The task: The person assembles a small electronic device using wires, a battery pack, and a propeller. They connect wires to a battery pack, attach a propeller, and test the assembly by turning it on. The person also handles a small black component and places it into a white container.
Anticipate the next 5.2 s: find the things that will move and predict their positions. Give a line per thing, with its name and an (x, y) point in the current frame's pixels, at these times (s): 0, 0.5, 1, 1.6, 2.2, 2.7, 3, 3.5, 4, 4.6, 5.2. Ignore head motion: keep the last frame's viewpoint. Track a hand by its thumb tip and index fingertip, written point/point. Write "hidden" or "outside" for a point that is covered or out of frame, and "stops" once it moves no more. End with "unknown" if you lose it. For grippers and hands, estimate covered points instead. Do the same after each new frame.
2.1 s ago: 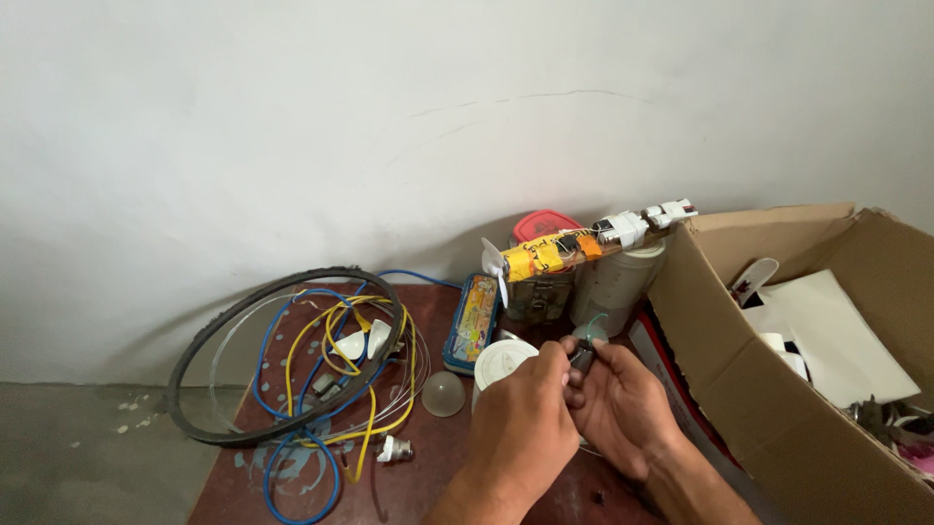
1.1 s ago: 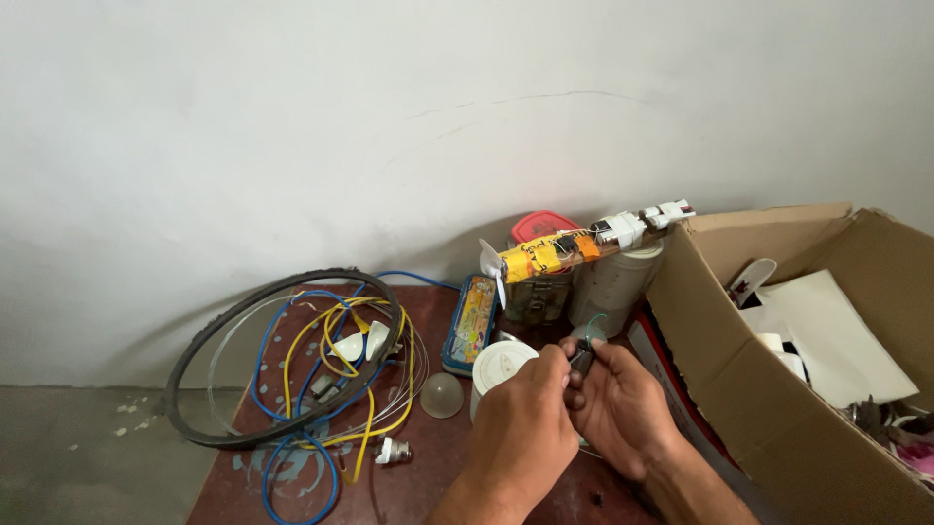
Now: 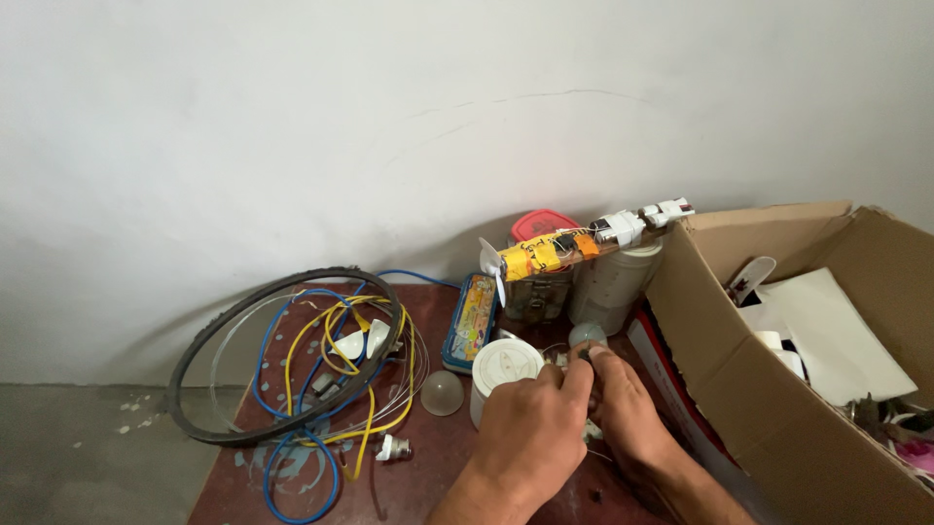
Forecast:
small black component: (585, 359) (588, 364) (587, 361) (587, 362) (588, 362) (584, 364) (588, 362) (576, 367) (579, 361) (611, 342) (566, 344)
round white container lid: (506, 363) (506, 363) (506, 363) (506, 363) (506, 363) (506, 363) (506, 363) (506, 363) (515, 370) (571, 448) (570, 488)
left hand: (571, 412)/(578, 368) (569, 378)/(568, 379) (566, 379)/(567, 377) (562, 385)/(568, 373) (566, 405)/(574, 369) (569, 406)/(577, 364) (558, 387)/(557, 375) (490, 361)/(486, 354) (538, 408)/(475, 342) (546, 502)/(531, 416) (497, 358)/(501, 366)
right hand: (599, 351)/(570, 372) (600, 346)/(577, 356) (603, 343)/(580, 358) (601, 343)/(577, 357) (600, 347)/(569, 354) (593, 351)/(568, 366) (598, 347)/(577, 361) (590, 349)/(550, 357) (578, 373)/(556, 354) (605, 353)/(597, 330) (558, 365)/(555, 338)

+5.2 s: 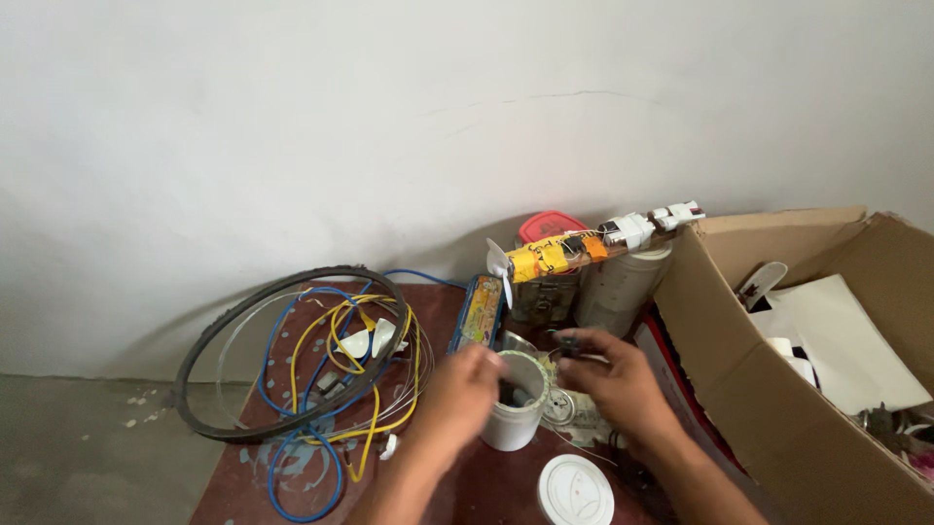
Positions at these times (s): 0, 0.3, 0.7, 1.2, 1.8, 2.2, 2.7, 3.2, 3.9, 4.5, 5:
small black component: (571, 346) (530, 373) (514, 395) (514, 395) (514, 395) (514, 395) (514, 395) hidden hidden hidden hidden
black cable bundle with clips: (635, 470) (635, 470) (635, 470) (635, 470) (635, 470) (635, 470) (635, 470) (639, 451) (633, 455) (616, 437) (526, 338)
small grey cylindrical component: (336, 388) (336, 388) (336, 388) (336, 387) (336, 386) (339, 379) (432, 323) (465, 352) (511, 393) (511, 393) hidden
left hand: (501, 359)/(505, 367) (490, 334)/(494, 322) (500, 346)/(497, 333) (327, 357)/(327, 347) (340, 387)/(338, 371) (339, 388)/(324, 372) (462, 329)/(448, 307) (527, 373)/(526, 349) (502, 360)/(497, 352) (510, 360)/(506, 351) (502, 335)/(509, 330)
right hand: (562, 367)/(559, 339) (526, 384)/(536, 359) (574, 364)/(574, 350) (577, 361)/(577, 351) (583, 364)/(583, 354) (589, 364)/(587, 357) (640, 426)/(628, 383) (654, 500)/(635, 406) (644, 483)/(627, 412) (620, 418)/(634, 380) (546, 343)/(576, 313)

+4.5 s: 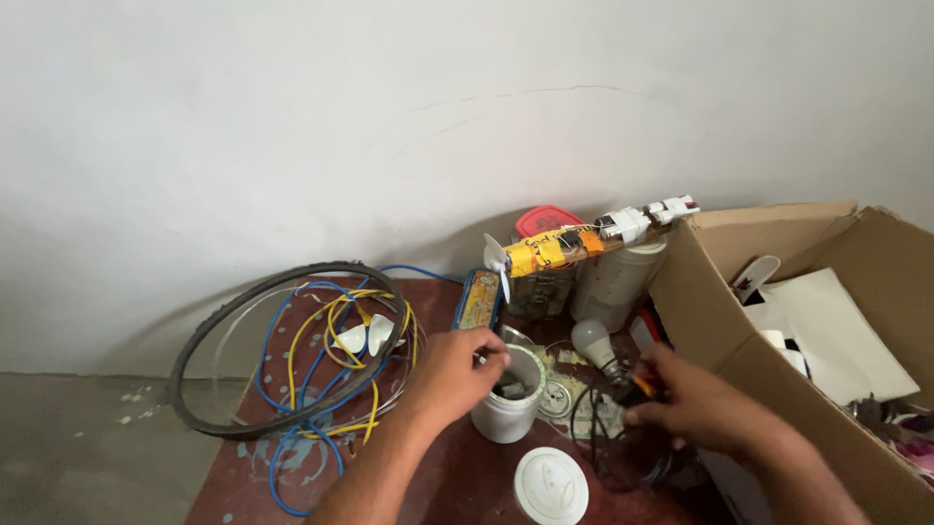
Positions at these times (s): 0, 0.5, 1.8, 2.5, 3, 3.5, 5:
black cable bundle with clips: (628, 426) (532, 333) (511, 370) (538, 378) (519, 381) stops
left hand: (511, 357)/(507, 349) (503, 333)/(510, 328) (525, 372)/(506, 336) (510, 385)/(523, 366) (507, 404)/(504, 362) (514, 385)/(513, 372) (497, 372)/(505, 356)
right hand: (621, 415)/(635, 376) (547, 340)/(577, 310) (531, 398)/(514, 359) (568, 371)/(561, 356) (531, 379)/(531, 360) (539, 382)/(529, 369) outside/(546, 439)

